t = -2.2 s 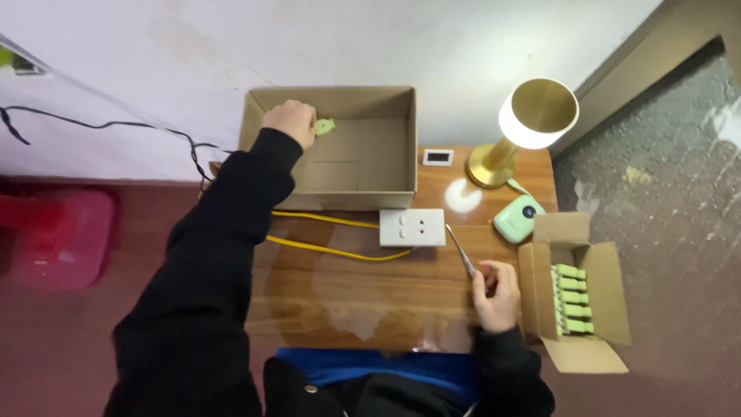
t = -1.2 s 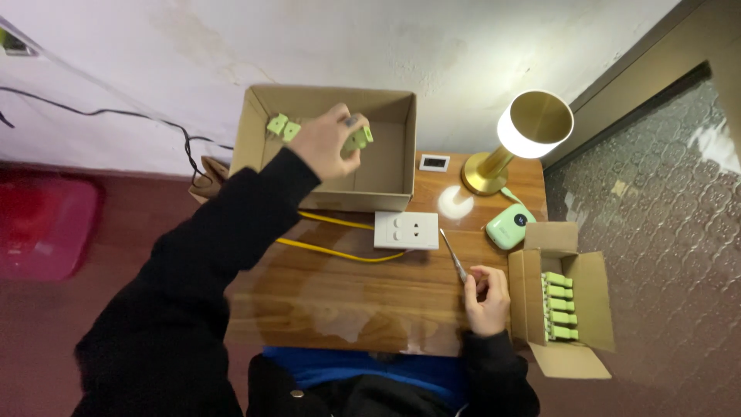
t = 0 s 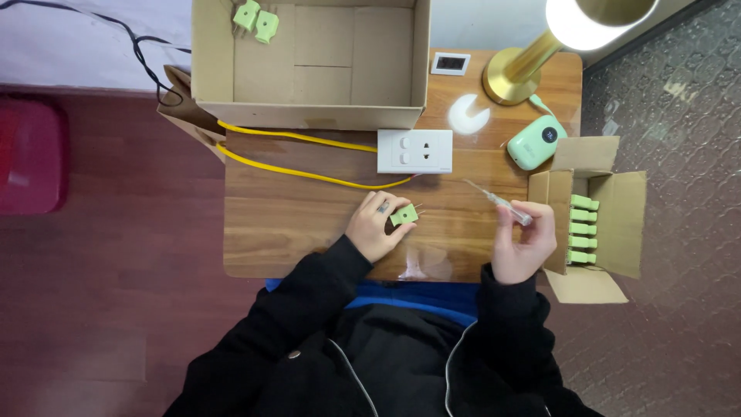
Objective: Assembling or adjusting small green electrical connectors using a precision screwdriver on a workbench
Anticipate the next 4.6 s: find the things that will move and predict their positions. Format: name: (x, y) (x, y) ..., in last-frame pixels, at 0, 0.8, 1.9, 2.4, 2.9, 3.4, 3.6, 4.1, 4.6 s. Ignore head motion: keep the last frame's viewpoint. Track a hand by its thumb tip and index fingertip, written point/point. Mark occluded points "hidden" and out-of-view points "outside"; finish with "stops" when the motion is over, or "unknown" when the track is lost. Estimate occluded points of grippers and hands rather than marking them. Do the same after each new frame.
clear-handled screwdriver: (499, 203) (437, 204) (428, 221) (422, 215) (425, 208) (428, 209) (425, 216) (421, 211) (427, 211)
right hand: (501, 203)/(515, 204) (422, 199)/(433, 196) (410, 226)/(424, 215) (413, 224)/(416, 201) (414, 220)/(414, 195) (430, 209)/(411, 196) (410, 226)/(419, 201) (429, 209)/(408, 201) (431, 210)/(413, 203)

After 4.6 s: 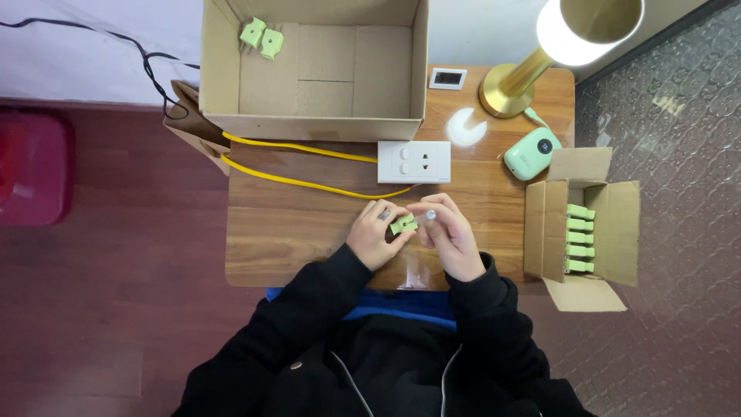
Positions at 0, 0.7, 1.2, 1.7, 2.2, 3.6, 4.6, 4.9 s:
clear-handled screwdriver: (424, 218) (422, 222) (422, 219) (421, 217) (423, 218) (437, 222) (479, 192) (481, 195)
right hand: (429, 217)/(410, 210) (415, 227)/(421, 212) (416, 224)/(418, 205) (428, 217)/(415, 195) (430, 215)/(411, 208) (435, 222)/(438, 210) (453, 220)/(457, 222) (438, 221)/(440, 214)

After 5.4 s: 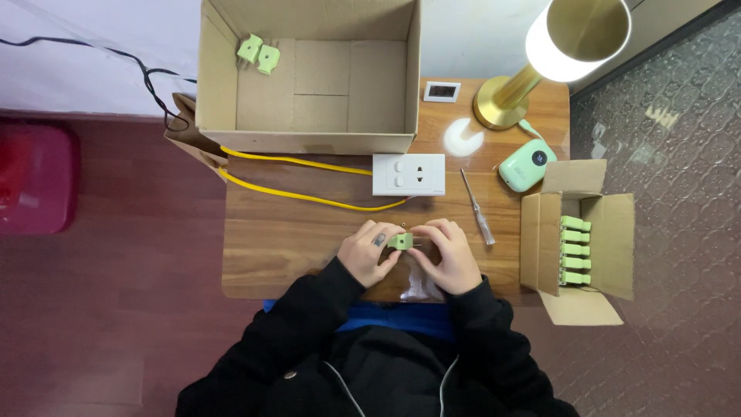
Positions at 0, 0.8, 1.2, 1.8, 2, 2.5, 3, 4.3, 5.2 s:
green plug cover: hidden (406, 240) (421, 215) (410, 220) (408, 217) (429, 217) (433, 214) stops
metal plug prong: hidden hidden (416, 237) (416, 237) (415, 236) (416, 237) (416, 236) (423, 220) (423, 221)
right hand: (410, 250)/(413, 230) (409, 252)/(412, 232) (423, 228)/(433, 210) (422, 224)/(415, 216) (421, 223)/(413, 215) (434, 225)/(432, 216) (437, 223)/(436, 213) (432, 222)/(433, 225) (425, 234)/(426, 235)

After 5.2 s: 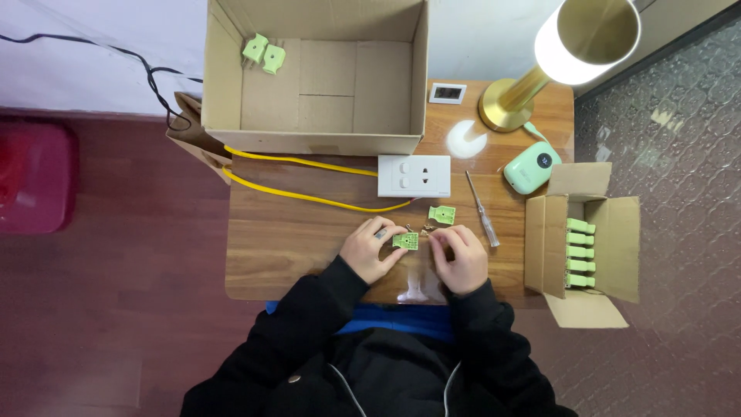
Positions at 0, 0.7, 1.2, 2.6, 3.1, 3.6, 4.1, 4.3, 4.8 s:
yellow cable: (313, 199) (313, 199) (312, 198) (292, 218) stops
left hand: (405, 249)/(405, 233) (405, 250)/(405, 232) (394, 211)/(398, 205) (381, 237)/(383, 234) (387, 236)/(387, 235) stops
right hand: (431, 236)/(432, 237) (421, 241)/(420, 232) (413, 246)/(415, 230) (413, 247)/(415, 230) (413, 246)/(415, 230) (413, 245)/(414, 229) (420, 239)/(423, 227) (428, 232)/(430, 230) (421, 238)/(422, 240)

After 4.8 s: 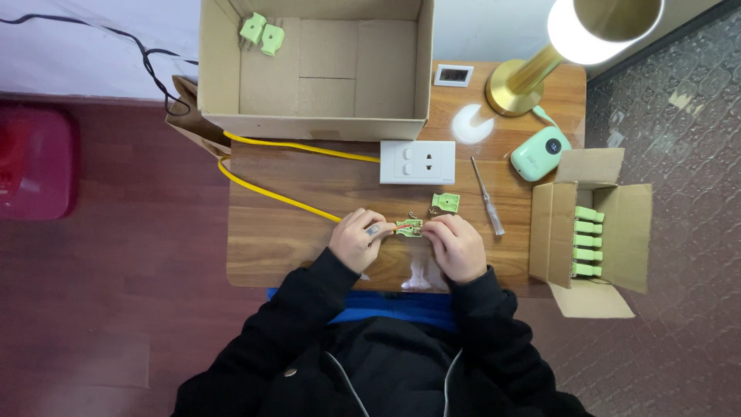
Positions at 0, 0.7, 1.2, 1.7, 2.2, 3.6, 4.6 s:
green plug cover: (446, 202) (446, 202) (446, 202) (446, 202) (446, 202) (444, 208) (438, 216)
metal plug prong: (433, 211) (433, 211) (434, 212) (419, 224) stops
right hand: (424, 228)/(425, 229) (430, 235)/(423, 235) (439, 217)/(438, 215) (430, 220)/(424, 224) (440, 223)/(428, 228) (445, 216)/(451, 200) (441, 228)/(444, 208)

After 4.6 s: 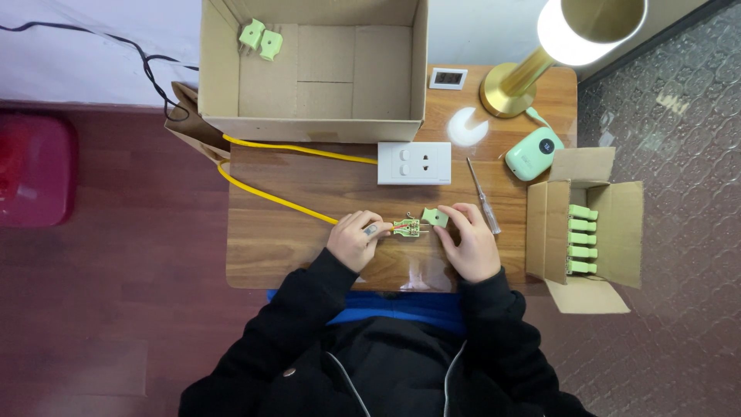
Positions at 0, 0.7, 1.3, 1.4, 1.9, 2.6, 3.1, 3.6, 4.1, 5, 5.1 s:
green plug cover: (435, 217) (409, 229) (408, 228) (407, 229) hidden hidden hidden hidden hidden hidden hidden
left hand: (390, 231)/(388, 229) (390, 229)/(390, 229) (392, 229)/(388, 230) (399, 234)/(391, 226) (406, 236)/(408, 227) (408, 241)/(409, 238) (404, 227)/(404, 221) (393, 219)/(390, 219) (395, 211)/(390, 214) (410, 241)/(401, 232) (409, 241)/(401, 233)
right hand: (438, 228)/(441, 209) (413, 239)/(412, 221) (412, 238)/(413, 224) (411, 237)/(415, 225) (413, 236)/(415, 228) (410, 244)/(413, 222) stops

